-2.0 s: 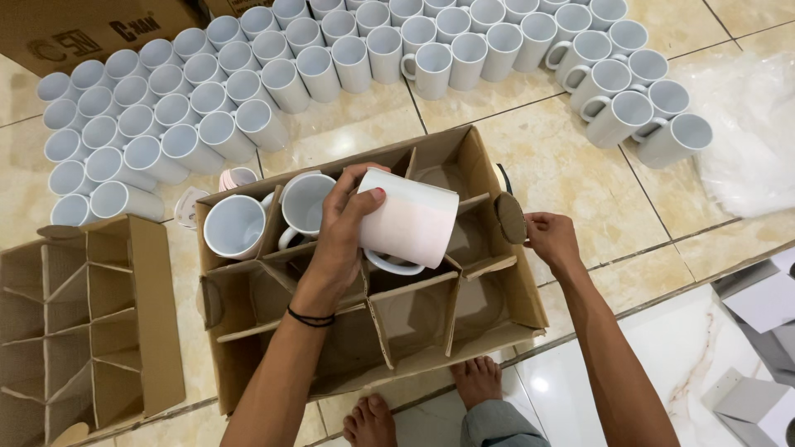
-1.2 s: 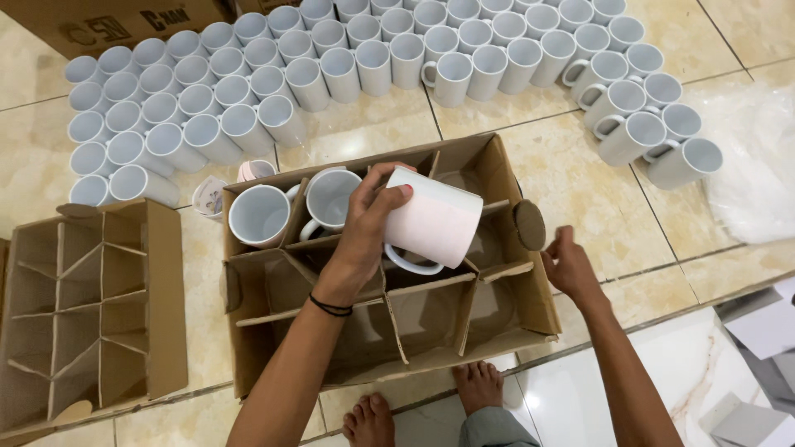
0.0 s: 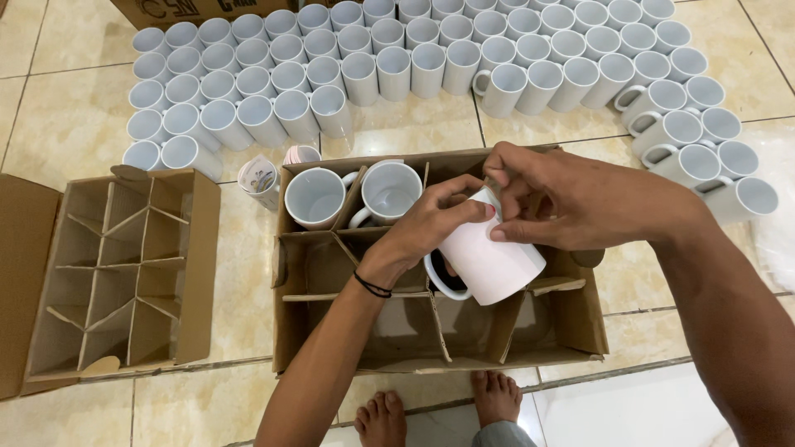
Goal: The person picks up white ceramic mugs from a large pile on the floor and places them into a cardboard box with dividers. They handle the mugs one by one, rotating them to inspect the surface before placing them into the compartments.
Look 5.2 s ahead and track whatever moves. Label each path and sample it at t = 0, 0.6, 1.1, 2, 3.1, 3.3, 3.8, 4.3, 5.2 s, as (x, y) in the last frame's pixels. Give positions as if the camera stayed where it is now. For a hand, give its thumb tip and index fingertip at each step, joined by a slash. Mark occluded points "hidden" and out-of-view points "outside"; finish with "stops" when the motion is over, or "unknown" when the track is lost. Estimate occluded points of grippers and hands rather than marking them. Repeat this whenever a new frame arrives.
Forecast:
small piece of tape: (494, 230) (495, 231) (497, 234) (499, 237) (506, 234) (500, 233) (504, 250) (500, 240) (500, 242)
left hand: (487, 208)/(494, 204) (487, 210)/(498, 193) (488, 212)/(491, 203) (490, 215)/(492, 202) (480, 218)/(489, 205) (481, 218)/(491, 204) (486, 225)/(491, 210) stops
right hand: (492, 236)/(507, 205) (494, 236)/(501, 208) (494, 239)/(504, 209) (495, 240)/(509, 209) (506, 234)/(512, 197) (495, 225)/(518, 193) (505, 253)/(521, 201) (498, 233)/(516, 196) (499, 235)/(517, 200)

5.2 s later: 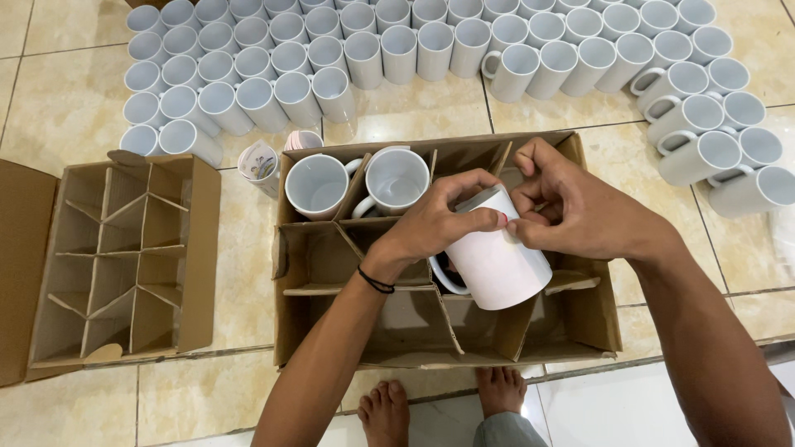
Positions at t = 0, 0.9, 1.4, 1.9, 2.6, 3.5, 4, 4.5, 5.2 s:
white ceramic mug wrapped in pink paper: (497, 252) (495, 238) (536, 196) (545, 204) (364, 179) (291, 248) (283, 247) (290, 260) (306, 270)
small piece of tape: (512, 233) (516, 232) (539, 216) hidden hidden hidden hidden hidden hidden
left hand: (499, 220)/(504, 203) (494, 197)/(501, 187) (487, 150)/(501, 153) (524, 246)/(507, 102) (377, 205)/(340, 125) (291, 278)/(273, 198) (287, 284)/(265, 203) (290, 304)/(286, 216) (306, 304)/(300, 222)
right hand: (510, 226)/(531, 189) (532, 233)/(533, 189) (597, 187)/(544, 183) (609, 179)/(504, 220) (537, 244)/(513, 208) (379, 310)/(376, 281) (373, 314)/(375, 289) (377, 300)/(377, 287) (387, 307)/(388, 302)

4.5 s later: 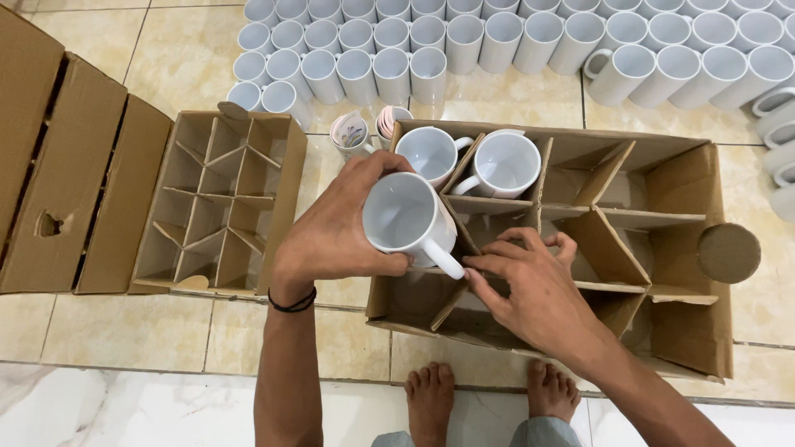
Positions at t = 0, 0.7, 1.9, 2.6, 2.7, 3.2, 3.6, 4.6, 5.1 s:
white ceramic mug wrapped in pink paper: (410, 221) (423, 233) (421, 221) (422, 223) (424, 223) (425, 221) (427, 225) stops
left hand: (404, 263)/(412, 179) (421, 265)/(421, 188) (422, 257)/(415, 195) (422, 253)/(423, 179) (418, 252)/(425, 181) (429, 261)/(424, 176) (403, 268)/(441, 187) (443, 264)/(463, 192) (454, 60)/(466, 63)
right hand: (468, 278)/(466, 266) (475, 286)/(474, 282) (466, 283)/(467, 278) (464, 278)/(477, 252) (464, 278)/(476, 256) (468, 279)/(474, 247) (466, 274)/(470, 246) (530, 310)/(521, 254) (556, 117)/(549, 82)

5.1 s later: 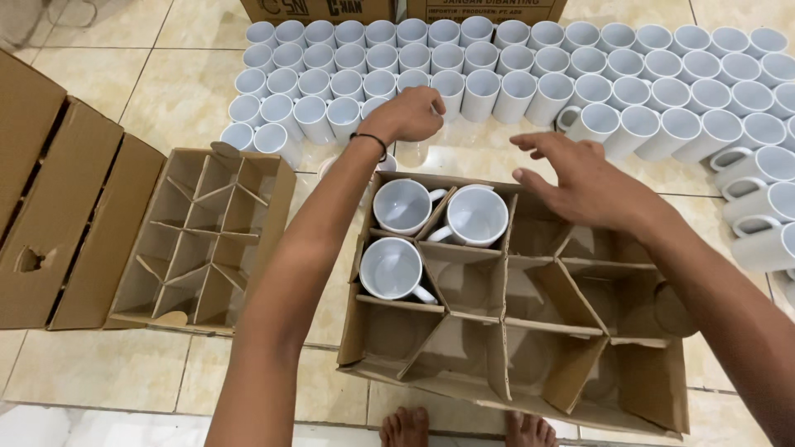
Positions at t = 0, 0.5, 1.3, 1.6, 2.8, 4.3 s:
white ceramic mug: (414, 87) (414, 128) (432, 117) (492, 52) (382, 81) (320, 135)
left hand: (430, 116)/(443, 117) (414, 137)/(406, 118) (432, 106)/(437, 106) (480, 20)/(480, 14) (352, 63)/(345, 46) (303, 116)/(294, 117)
right hand: (517, 176)/(512, 143) (494, 159)/(497, 145) (517, 158)/(514, 139) (516, 147)/(550, 42) (450, 85)/(435, 108) (349, 148)/(345, 154)

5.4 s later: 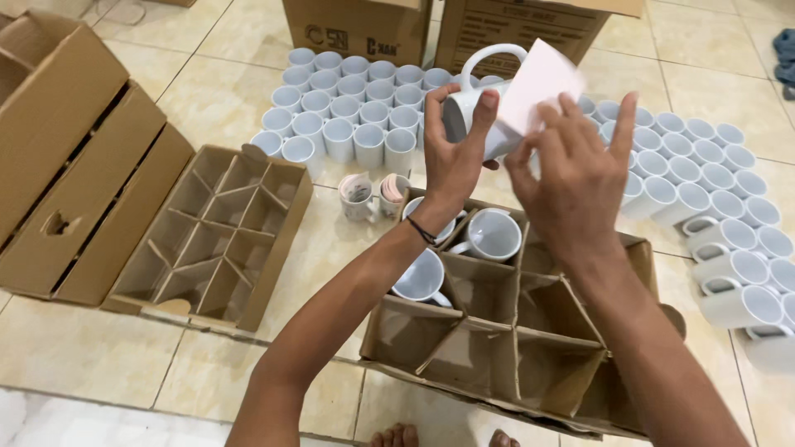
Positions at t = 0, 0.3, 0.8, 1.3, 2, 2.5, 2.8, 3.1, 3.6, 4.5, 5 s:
white ceramic mug: (482, 119) (570, 143) (601, 233) (609, 272) (582, 267) (587, 277) (586, 282) (583, 281) (583, 285) (583, 284) (589, 269)
pink paper sheet: (539, 87) (600, 137) (595, 245) (599, 290) (579, 281) (587, 284) (588, 286) (585, 283) (583, 284) (582, 283) (589, 265)
left hand: (489, 95)/(467, 90) (579, 161)/(528, 120) (581, 238)/(563, 191) (592, 283)/(575, 229) (566, 275)/(555, 230) (565, 282)/(554, 209) (575, 305)/(580, 247) (570, 302)/(568, 229) (572, 312)/(569, 251) (570, 309)/(567, 251) (573, 292)/(567, 240)
right hand: (525, 137)/(527, 141) (582, 202)/(561, 184) (625, 284)/(648, 256) (623, 317)/(641, 289) (597, 318)/(612, 278) (605, 323)/(620, 276) (607, 325)/(619, 276) (603, 324)/(614, 271) (604, 323)/(608, 269) (605, 319)/(607, 267) (694, 314)/(682, 267)

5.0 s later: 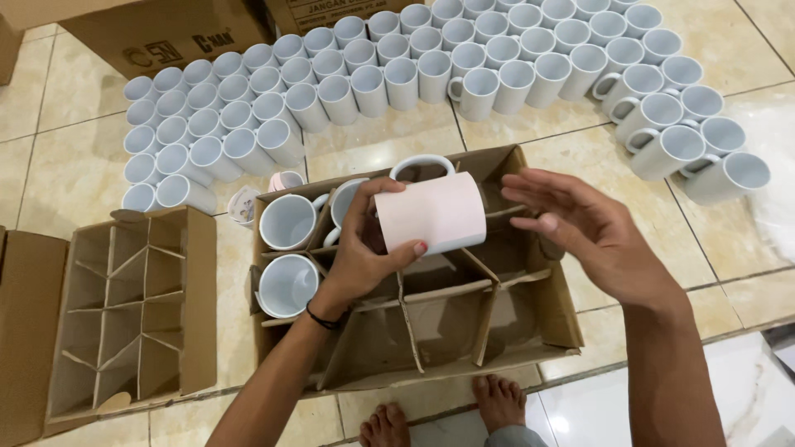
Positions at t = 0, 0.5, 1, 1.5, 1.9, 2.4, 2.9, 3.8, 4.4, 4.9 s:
white ceramic mug: (431, 215) (564, 196) (549, 186) (549, 187) (547, 187) (549, 185) (556, 189) (555, 190) (549, 185) (556, 187)
pink paper sheet: (430, 211) (564, 186) (548, 176) (548, 176) (546, 176) (548, 177) (555, 185) (555, 186) (546, 177) (554, 182)
small piece of tape: hidden hidden hidden hidden hidden (626, 232) (575, 215) (566, 217) (565, 203) (572, 212)
left hand: (423, 247)/(399, 193) (554, 221)/(523, 163) (540, 209)/(510, 155) (540, 209)/(509, 156) (537, 208)/(507, 156) (543, 212)/(508, 157) (548, 221)/(510, 164) (543, 220)/(508, 164) (539, 208)/(505, 158) (544, 222)/(510, 164)
right hand: (539, 222)/(518, 173) (559, 244)/(562, 236) (559, 239)/(556, 239) (556, 258)/(567, 255) (553, 261)/(574, 251) (630, 231)/(674, 235) (583, 217)/(626, 229) (573, 221)/(627, 223) (563, 206)/(617, 158) (576, 224)/(627, 162)

